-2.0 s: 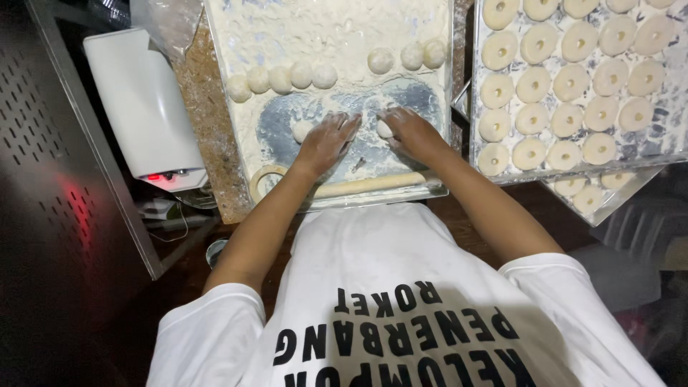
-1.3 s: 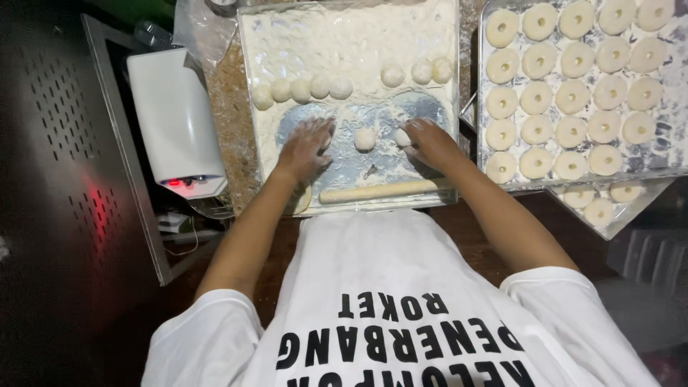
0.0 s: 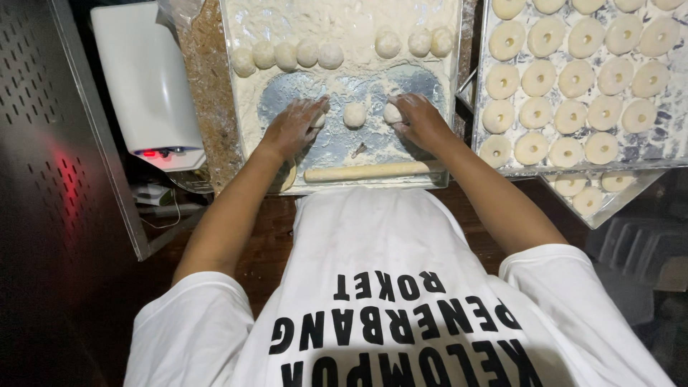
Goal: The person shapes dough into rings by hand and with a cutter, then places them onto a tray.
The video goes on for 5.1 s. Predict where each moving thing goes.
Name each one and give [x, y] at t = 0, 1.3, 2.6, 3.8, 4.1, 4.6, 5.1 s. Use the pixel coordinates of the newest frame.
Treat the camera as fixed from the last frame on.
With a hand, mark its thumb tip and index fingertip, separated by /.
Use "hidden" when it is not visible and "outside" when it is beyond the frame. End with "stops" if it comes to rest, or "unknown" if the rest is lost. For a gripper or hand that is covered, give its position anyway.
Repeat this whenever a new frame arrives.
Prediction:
wooden rolling pin: [369, 171] [369, 171] [359, 118] [369, 102] [373, 114] [373, 147] [370, 126]
left hand: [318, 130]/[328, 101] [348, 136]/[350, 85] [322, 101]/[313, 98] unknown
right hand: [396, 127]/[388, 99] [396, 135]/[396, 93] [396, 103]/[409, 108] [411, 64]/[422, 58] [401, 94]/[420, 60] [400, 143]/[413, 112] [398, 121]/[416, 92]

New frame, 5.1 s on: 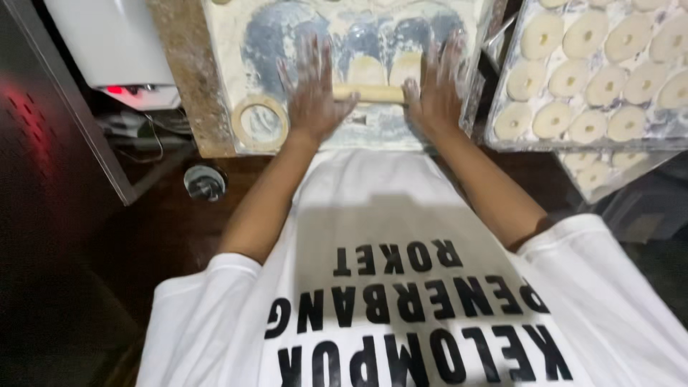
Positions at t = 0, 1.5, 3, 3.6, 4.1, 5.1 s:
wooden rolling pin: [373, 94] [385, 151] [382, 139] [369, 104] [377, 59] [379, 123]
round dough piece: [367, 73] [367, 83] [360, 91] stops
round dough piece: [406, 70] [409, 101] [408, 98] stops
left hand: [357, 103]/[329, 55] [368, 96]/[375, 66] [332, 149]/[333, 130] [319, 117]/[322, 97] [351, 54]/outside [336, 164]/[320, 110]
right hand: [405, 91]/[430, 58] [413, 103]/[409, 78] [414, 128]/[411, 91] [424, 86]/[424, 63] [407, 53]/[445, 6] [410, 141]/[436, 106]

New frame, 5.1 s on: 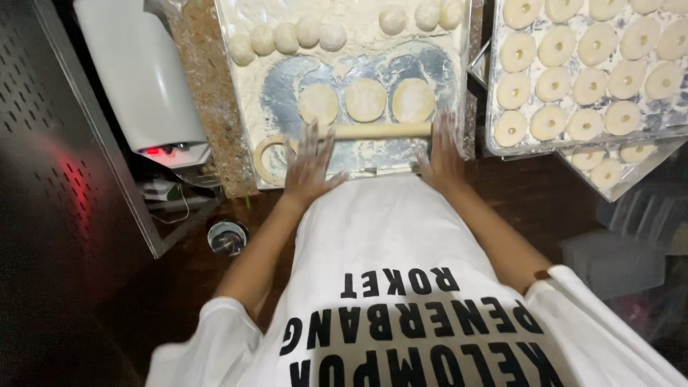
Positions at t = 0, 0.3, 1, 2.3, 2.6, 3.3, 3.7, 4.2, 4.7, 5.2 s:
wooden rolling pin: [381, 131] [371, 151] [371, 135] [374, 152] [371, 164] [376, 137] [381, 148] [371, 156] [375, 152] [372, 161]
tan shaping ring: [278, 160] [279, 150] [284, 65] [297, 79] [302, 110] [300, 70] [373, 92] [365, 113] [367, 99] [363, 106]
round dough piece: [318, 104] [318, 104] [280, 67] [291, 75] [293, 107] [294, 68] [293, 87] stops
round dough piece: [365, 100] [365, 100] [365, 100] [365, 100] [365, 100] [365, 100] [366, 100] [366, 118] [371, 105] [368, 103]
left hand: [345, 170]/[326, 123] [304, 170]/[279, 125] [320, 109]/[283, 74] [328, 104]/[293, 75] [326, 117]/[293, 86] [327, 96]/[281, 70] [381, 122]/[374, 71] [369, 135]/[364, 90] [371, 126]/[367, 80] [372, 118]/[362, 77]
right hand: [411, 144]/[430, 109] [418, 147]/[427, 123] [422, 142]/[435, 124] [423, 146]/[433, 127] [418, 150]/[429, 128] [428, 136]/[441, 119] [421, 143]/[432, 122] [421, 147]/[433, 126] [421, 146]/[431, 124] [417, 144]/[438, 127]

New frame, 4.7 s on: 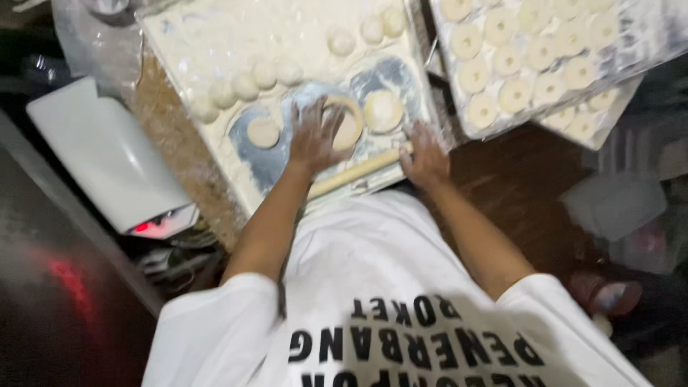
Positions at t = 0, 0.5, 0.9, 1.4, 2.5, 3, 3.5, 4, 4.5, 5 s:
wooden rolling pin: [360, 170] [360, 179] [364, 172] [369, 173] [373, 172] [368, 171] [358, 195] [370, 174] [375, 189] [365, 189]
tan shaping ring: [338, 123] [336, 129] [312, 120] [317, 118] [369, 120] [378, 108] [384, 132] [394, 105] [387, 102] [377, 96]
round dough piece: [343, 130] [339, 129] [309, 118] [314, 115] [321, 110] stops
round dough piece: [383, 111] [383, 111] [383, 111] [383, 111] [383, 115] [391, 104] [397, 132] [402, 104] [396, 97] [382, 86]
left hand: [349, 148]/[332, 106] [347, 140]/[326, 105] [346, 134]/[312, 103] [347, 133]/[315, 101] [384, 141]/[376, 101] [389, 135]/[373, 95] [392, 144]/[382, 104] [402, 137]/[391, 93] [407, 133]/[399, 91] [401, 134]/[381, 96]
right hand: [402, 152]/[405, 128] [399, 151]/[413, 129] [399, 146]/[415, 125] [405, 152]/[420, 136] [399, 159]/[412, 155] [396, 166]/[406, 155] [391, 171]/[396, 159] [399, 162]/[408, 152] [399, 167]/[408, 161] [389, 185]/[396, 170]

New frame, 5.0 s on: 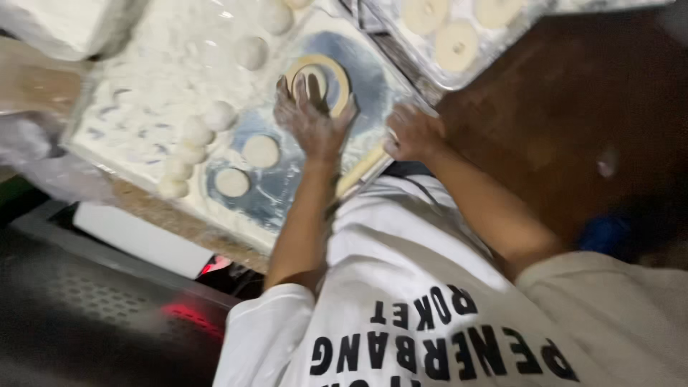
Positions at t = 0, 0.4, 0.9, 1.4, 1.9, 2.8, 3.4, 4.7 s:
wooden rolling pin: [363, 168] [371, 170] [357, 155] [358, 161] [369, 175] [355, 199] [359, 208] [344, 196]
tan shaping ring: [317, 87] [333, 79] [303, 85] [329, 88] [348, 82] [315, 137] [320, 138] [244, 178]
round dough piece: [261, 151] [261, 151] [261, 151] [261, 151] [261, 151] [311, 145] [327, 157] [254, 128]
round dough piece: [311, 84] [339, 75] [297, 79] [325, 84] [350, 102] [310, 108] stops
left hand: [365, 114]/[321, 85] [363, 104]/[316, 75] [357, 99]/[304, 75] [347, 110]/[301, 85] [368, 107]/[315, 67] [337, 153]/[291, 132] [346, 142]/[294, 124] [275, 167]/[211, 185]
right hand: [388, 152]/[388, 133] [393, 148]/[388, 127] [383, 130]/[381, 107] [381, 128]/[385, 109] [389, 121]/[392, 106] [387, 134]/[393, 121] [389, 139]/[399, 116] [360, 141]/[359, 129]

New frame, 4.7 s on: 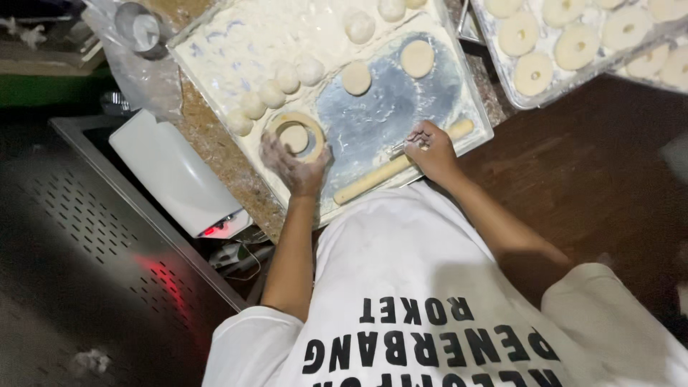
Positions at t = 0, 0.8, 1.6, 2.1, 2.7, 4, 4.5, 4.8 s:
tan shaping ring: [295, 140] [292, 127] [296, 139] [295, 134] [301, 130] [301, 191] stops
small metal hole cutter: [416, 142] [420, 118] [441, 134] [436, 126] [428, 115] [365, 143] [303, 163] hidden
left hand: [326, 140]/[269, 130] [349, 130]/[299, 110] [397, 97]/[362, 56] [328, 137]/[274, 123] [338, 129]/[276, 122] [323, 179]/[314, 160] [289, 146]/[297, 139] [275, 134]/[282, 127]
right hand: [407, 144]/[410, 133] [417, 127]/[416, 122] [432, 132]/[435, 127] [430, 127]/[431, 116] [422, 124]/[422, 112] [370, 141]/[373, 132] [356, 151]/[357, 131] [381, 163]/[379, 153]

